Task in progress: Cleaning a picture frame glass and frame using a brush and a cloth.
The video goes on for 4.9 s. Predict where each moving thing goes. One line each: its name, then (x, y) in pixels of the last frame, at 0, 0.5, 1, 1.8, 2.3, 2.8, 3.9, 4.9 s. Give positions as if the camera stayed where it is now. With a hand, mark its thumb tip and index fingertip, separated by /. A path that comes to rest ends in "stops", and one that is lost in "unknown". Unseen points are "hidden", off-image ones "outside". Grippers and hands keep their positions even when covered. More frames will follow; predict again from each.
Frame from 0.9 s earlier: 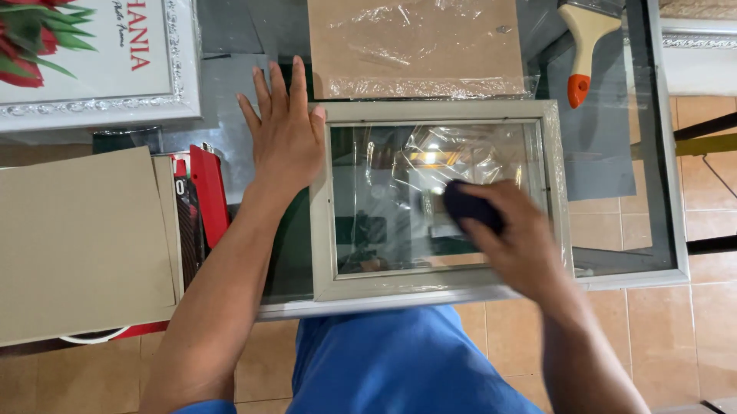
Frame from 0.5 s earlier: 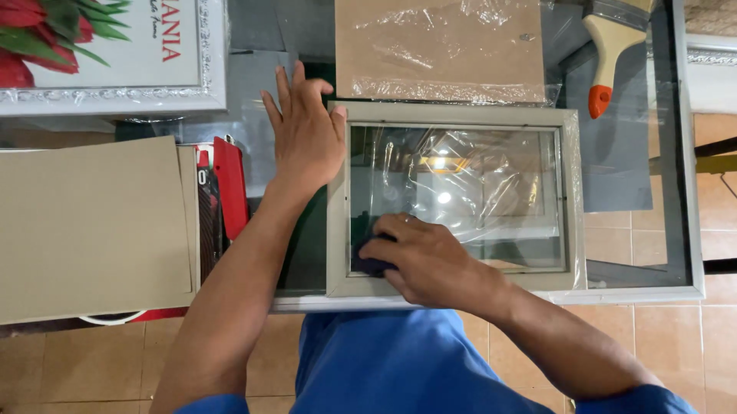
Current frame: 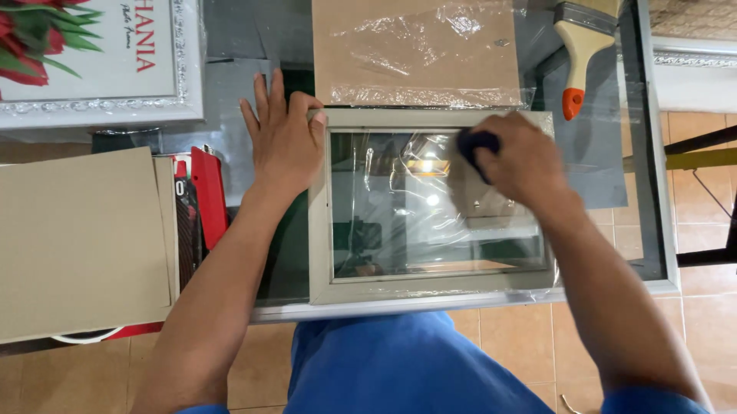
dark navy cloth: (476, 147) (513, 237) (524, 208) (643, 133) (639, 147) stops
wide paintbrush with orange-tipped handle: (583, 43) (583, 43) (583, 43) (583, 43) (593, 36) (617, 119) (565, 162) (410, 230)
left hand: (320, 117)/(311, 111) (322, 115)/(310, 113) (325, 116)/(317, 111) (323, 110)/(309, 89) (317, 114)/(303, 95) (324, 116)/(310, 105) stops
right hand: (485, 153)/(477, 133) (514, 249)/(503, 225) (520, 219)/(530, 194) (620, 139)/(652, 123) (589, 79)/(612, 50) (725, 145)/(729, 104) (591, 164)/(585, 142) (424, 246)/(423, 209)

